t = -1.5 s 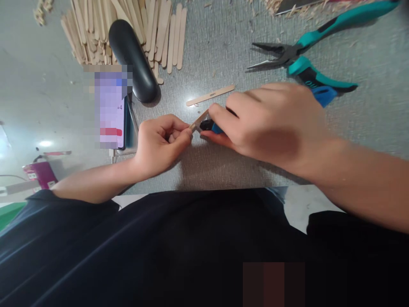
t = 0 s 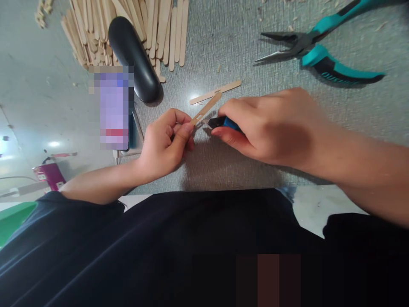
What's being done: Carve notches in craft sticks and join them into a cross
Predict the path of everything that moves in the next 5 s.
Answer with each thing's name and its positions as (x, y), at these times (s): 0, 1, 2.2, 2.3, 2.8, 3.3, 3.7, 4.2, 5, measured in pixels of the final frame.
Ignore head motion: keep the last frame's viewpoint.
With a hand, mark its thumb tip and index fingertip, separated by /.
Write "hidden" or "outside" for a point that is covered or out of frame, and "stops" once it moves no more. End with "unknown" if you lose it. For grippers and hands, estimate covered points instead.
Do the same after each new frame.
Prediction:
blue utility knife: (259, 128) (256, 124) (261, 128) (261, 128) (256, 128) (267, 135) (263, 147) (254, 147) hidden
slotted wooden craft stick: (199, 117) (198, 118) (195, 114) (195, 114) (196, 118) (207, 148) (210, 144) (213, 144) (215, 144)
left hand: (202, 121)/(190, 131) (201, 120)/(189, 132) (196, 119)/(185, 131) (196, 119)/(185, 132) (195, 123)/(188, 132) (197, 155)/(199, 148) (204, 150)/(214, 132) (212, 156)/(215, 130) (210, 155)/(222, 127)
right hand: (209, 130)/(220, 119) (208, 124)/(221, 112) (211, 130)/(212, 121) (212, 131)/(213, 121) (208, 126)/(215, 124) (225, 128)/(242, 138) (231, 147)/(237, 148) (228, 148)/(235, 144) unknown

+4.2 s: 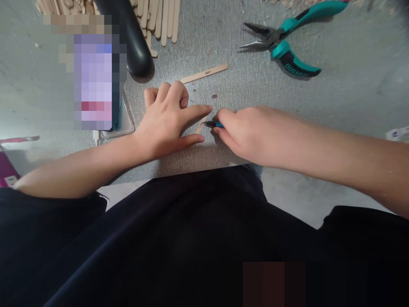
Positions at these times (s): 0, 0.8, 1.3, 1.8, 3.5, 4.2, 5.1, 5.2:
blue utility knife: (236, 129) hidden hidden (240, 111) (265, 87) (277, 66) (283, 78) (283, 78)
slotted wooden craft stick: (201, 127) (203, 128) (203, 126) (203, 128) (203, 121) (202, 126) (175, 69) (173, 70)
slotted wooden craft stick: (205, 73) (205, 73) (205, 73) (205, 73) (205, 73) (205, 73) (222, 57) (221, 75)
left hand: (200, 139)/(203, 114) (198, 139)/(209, 111) (196, 136)/(204, 112) (196, 140)/(208, 115) (194, 134)/(195, 114) (183, 120)/(190, 129) (173, 79)/(166, 90) (173, 75)/(165, 90)

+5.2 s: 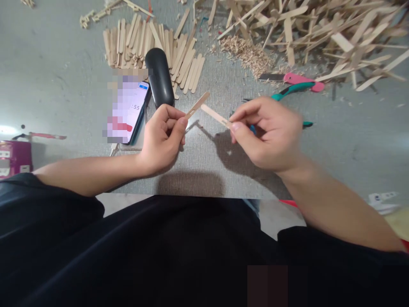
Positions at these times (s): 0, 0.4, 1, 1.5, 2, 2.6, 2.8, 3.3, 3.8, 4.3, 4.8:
slotted wooden craft stick: (191, 113) (194, 119) (201, 130) (195, 126) (198, 128) (204, 130) (204, 130) (202, 134) (205, 145) (204, 145) (208, 144)
slotted wooden craft stick: (226, 123) (222, 131) (207, 131) (209, 134) (212, 135) (233, 119) (232, 120) (225, 126) (205, 144) stops
left hand: (191, 116)/(181, 123) (190, 126)/(189, 130) (195, 136)/(195, 138) (195, 132)/(188, 135) unknown
right hand: (230, 123)/(226, 124) (220, 131)/(217, 134) (197, 138)/(215, 132) (199, 140)/(218, 137) (199, 141)/(223, 139) (238, 121)/(243, 118) (233, 124)/(236, 120) (223, 135)/(220, 139) (198, 157)/(207, 156) (197, 155)/(206, 154) (211, 146)/(213, 152)

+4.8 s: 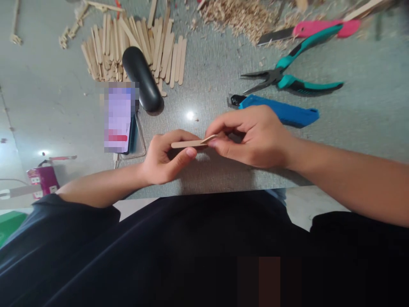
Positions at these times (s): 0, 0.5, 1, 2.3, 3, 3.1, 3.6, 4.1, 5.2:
blue utility knife: (275, 109) (276, 100) (241, 127) (213, 152) (212, 152) (211, 153) (212, 151) (214, 152) (215, 151)
slotted wooden craft stick: (202, 142) (189, 123) (181, 116) stops
slotted wooden craft stick: (198, 143) (186, 108) (173, 103) (173, 111) (172, 110) (171, 110) (170, 104) (171, 107) (170, 108)
left hand: (200, 151)/(204, 148) (188, 125)/(193, 128) (182, 121)/(185, 116) (184, 120)/(188, 117) (182, 117)/(189, 120) (183, 118)/(191, 120) (181, 123)/(195, 118) (178, 120)/(191, 119) (180, 117)/(188, 121)
right hand: (205, 143)/(209, 149) (250, 107)/(257, 101) (226, 133)/(228, 125) (193, 156)/(198, 151) (190, 158)/(208, 158) (193, 157)/(209, 158) (196, 155)/(199, 154) (200, 156)/(207, 153) (198, 156)/(205, 151)

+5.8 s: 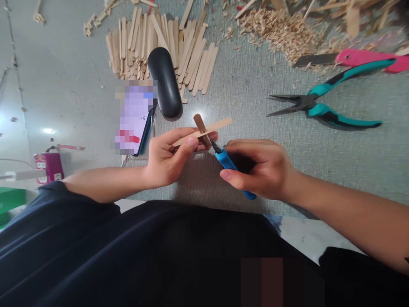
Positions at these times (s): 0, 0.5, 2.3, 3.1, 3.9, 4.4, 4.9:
blue utility knife: (232, 170) (235, 170) hidden (246, 149) (242, 155) (240, 163) (237, 160)
slotted wooden craft stick: (204, 133) (205, 133) (198, 142) (202, 139) (203, 145) (203, 156) (200, 154)
slotted wooden craft stick: (203, 133) (203, 133) hidden (246, 117) stops
left hand: (201, 138)/(211, 136) (203, 142)/(218, 142) (206, 146)/(199, 165) (209, 145)/(207, 157) (211, 149)/(204, 165) (219, 170)/(198, 177) (219, 169)/(195, 174)

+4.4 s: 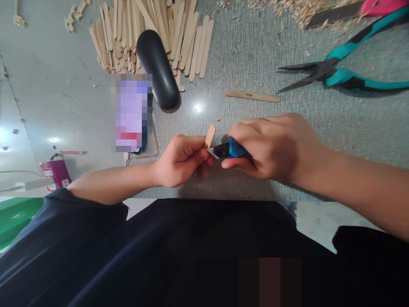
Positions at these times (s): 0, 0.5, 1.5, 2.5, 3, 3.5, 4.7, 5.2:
blue utility knife: (249, 150) (245, 147) (250, 138) (249, 138) (251, 148) (248, 155) (249, 140) (248, 143)
slotted wooden craft stick: (207, 147) (204, 144) (202, 135) (204, 137) (208, 146) (207, 151) (205, 136) (204, 140)
left hand: (227, 159)/(204, 169) (227, 158)/(201, 167) (208, 136)/(212, 159) (212, 138)/(210, 162) (218, 156)/(207, 172) (221, 169)/(205, 175) (216, 140)/(209, 161) (218, 146)/(207, 165)
right hand: (218, 164)/(229, 143) (207, 161)/(230, 147) (220, 156)/(232, 133) (223, 156)/(231, 134) (227, 163)/(233, 141) (217, 168)/(227, 149) (219, 161)/(231, 133) (210, 156)/(227, 135)

